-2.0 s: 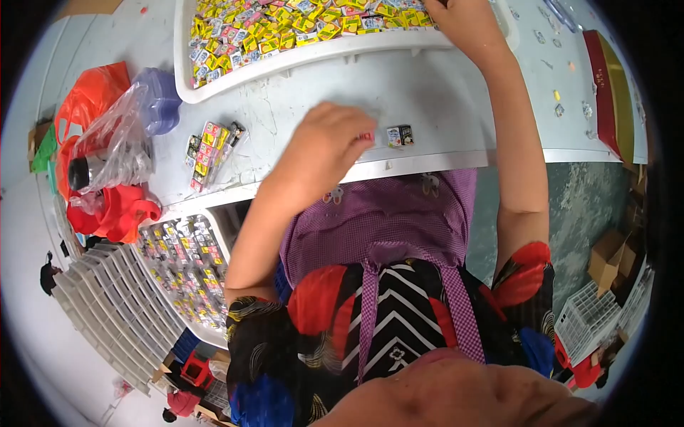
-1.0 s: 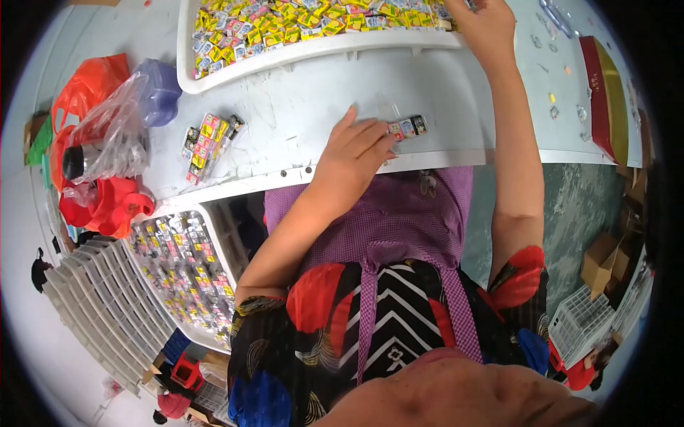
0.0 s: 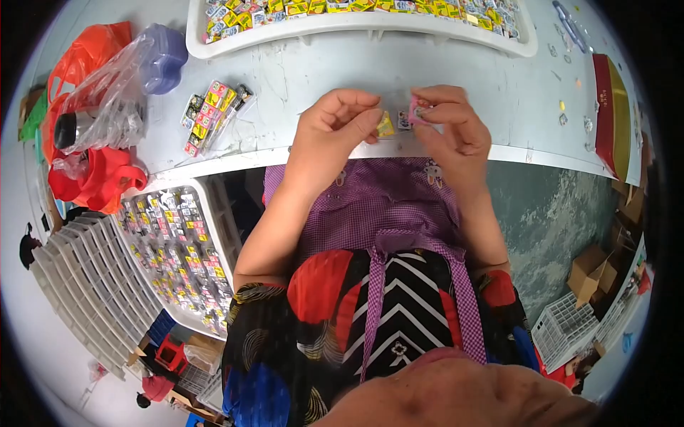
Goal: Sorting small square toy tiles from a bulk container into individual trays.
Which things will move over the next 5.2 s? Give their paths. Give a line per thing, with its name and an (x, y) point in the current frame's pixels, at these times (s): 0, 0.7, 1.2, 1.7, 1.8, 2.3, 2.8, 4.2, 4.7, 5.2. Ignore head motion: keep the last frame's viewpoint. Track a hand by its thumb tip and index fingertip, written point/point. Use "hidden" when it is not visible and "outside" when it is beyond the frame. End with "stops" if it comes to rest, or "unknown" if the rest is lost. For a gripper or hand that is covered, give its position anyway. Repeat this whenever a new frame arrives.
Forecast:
yellow square tile: (385, 126) (380, 126) (377, 126) (377, 126) (377, 126) (377, 126) (377, 126) (398, 130) stops
pink square tile: (416, 110) (387, 122) (400, 126) stops
white square tile: (423, 112) (417, 113) (406, 107) (406, 107) (406, 107) (406, 107) (406, 107) hidden hidden (428, 129)
left hand: (375, 117)/(378, 108) (372, 128)/(374, 121) (364, 44)/(370, 34) outside outside outside (356, 131)/(353, 126) (384, 134)/(383, 126) (385, 135)/(383, 127) (381, 135)/(378, 127)
right hand: (410, 133)/(415, 120) (400, 135)/(394, 126) (422, 110)/(416, 101) (412, 114)/(408, 97) (409, 122)/(405, 105) (435, 7)/outside (425, 33)/(425, 19) (418, 139)/(415, 132) (416, 132)/(419, 124) (439, 135)/(437, 118)

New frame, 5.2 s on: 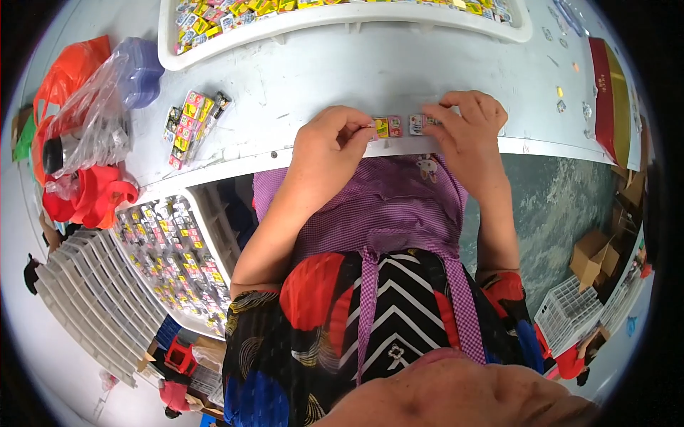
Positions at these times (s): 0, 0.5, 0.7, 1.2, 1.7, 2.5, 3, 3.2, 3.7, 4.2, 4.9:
pink square tile: hidden (370, 130) (390, 128) (436, 125) (424, 125) (428, 126) stops
left hand: (369, 132)/(364, 124) (365, 134)/(361, 124) (393, 126)/(392, 117) (420, 121)/(423, 120) (407, 129)/(412, 115) (388, 152)/(399, 116) (385, 133)/(399, 93) (394, 20)/outside outside outside outside
right hand: (430, 129)/(427, 111) (445, 128)/(443, 107) (448, 137)/(446, 116) (447, 137)/(444, 118) (434, 147)/(432, 118) (410, 157)/(409, 119) (446, 144)/(448, 101) (505, 45)/(512, 15) outside outside outside

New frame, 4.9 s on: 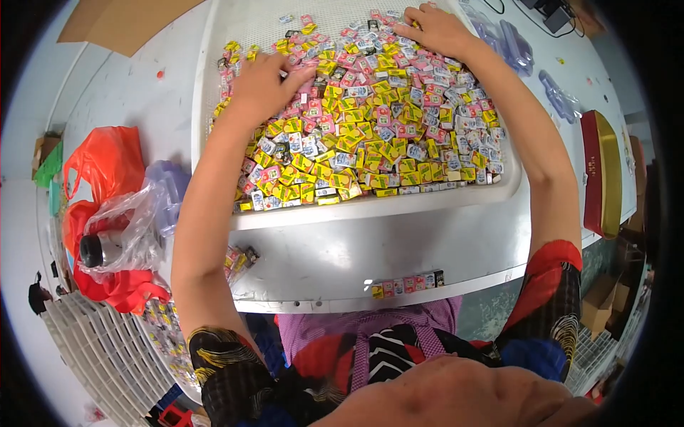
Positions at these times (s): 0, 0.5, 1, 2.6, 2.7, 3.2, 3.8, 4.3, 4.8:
black square tile: hidden hidden hidden hidden hidden hidden (410, 253) (399, 252) (396, 259)
black square tile: hidden hidden hidden hidden hidden hidden (436, 250) (416, 254) (407, 259)
pink square tile: hidden hidden hidden hidden hidden hidden (451, 242) (430, 249) (428, 241)
left hand: (313, 75)/(286, 67) (381, 98)/(370, 101) (348, 139)/(350, 117) (363, 118)/(358, 111) (368, 118)/(365, 111) (377, 107)/(371, 100) (407, 255)/(406, 245) (398, 258)/(395, 245) (393, 257)/(394, 250)
right hand: (401, 30)/(417, 26) (369, 83)/(378, 84) (422, 58)/(409, 44) (407, 56)/(409, 47) (422, 40)/(426, 37) (518, 123)/(517, 120) (438, 244)/(436, 234) (418, 252)/(417, 243) (427, 245)/(420, 234)

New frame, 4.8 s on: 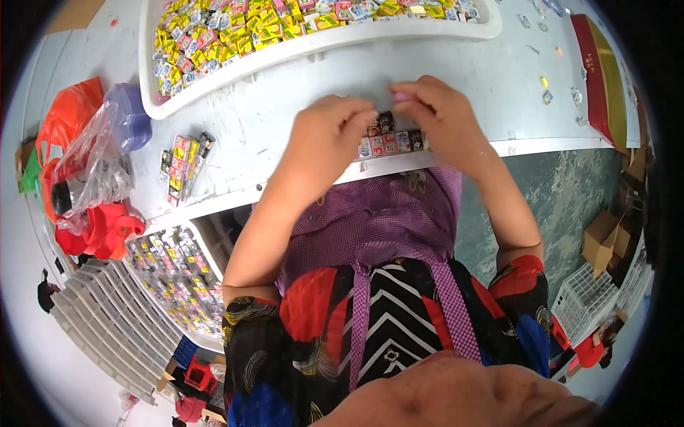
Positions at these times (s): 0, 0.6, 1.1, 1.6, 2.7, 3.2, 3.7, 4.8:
bundle of packaged tile strips: (184, 165) (184, 165) (184, 165) (184, 165) (184, 165) (184, 165) (167, 179) (178, 334)
pink square tile: (403, 97) (408, 94) (420, 79) (413, 68) (420, 66) stops
left hand: (363, 119)/(365, 113) (354, 124)/(356, 119) (340, 111)/(338, 106) outside (318, 111)/(319, 108) (157, 165)/(159, 164) (187, 149)/(183, 138) (186, 332)/(178, 323)
right hand: (405, 106)/(393, 94) (411, 95)/(404, 83) (427, 81)/(419, 71) (424, 91)/(422, 68) (404, 176)/(413, 108) (289, 186)/(278, 148) (221, 131)/(234, 142) (210, 140)/(210, 135)

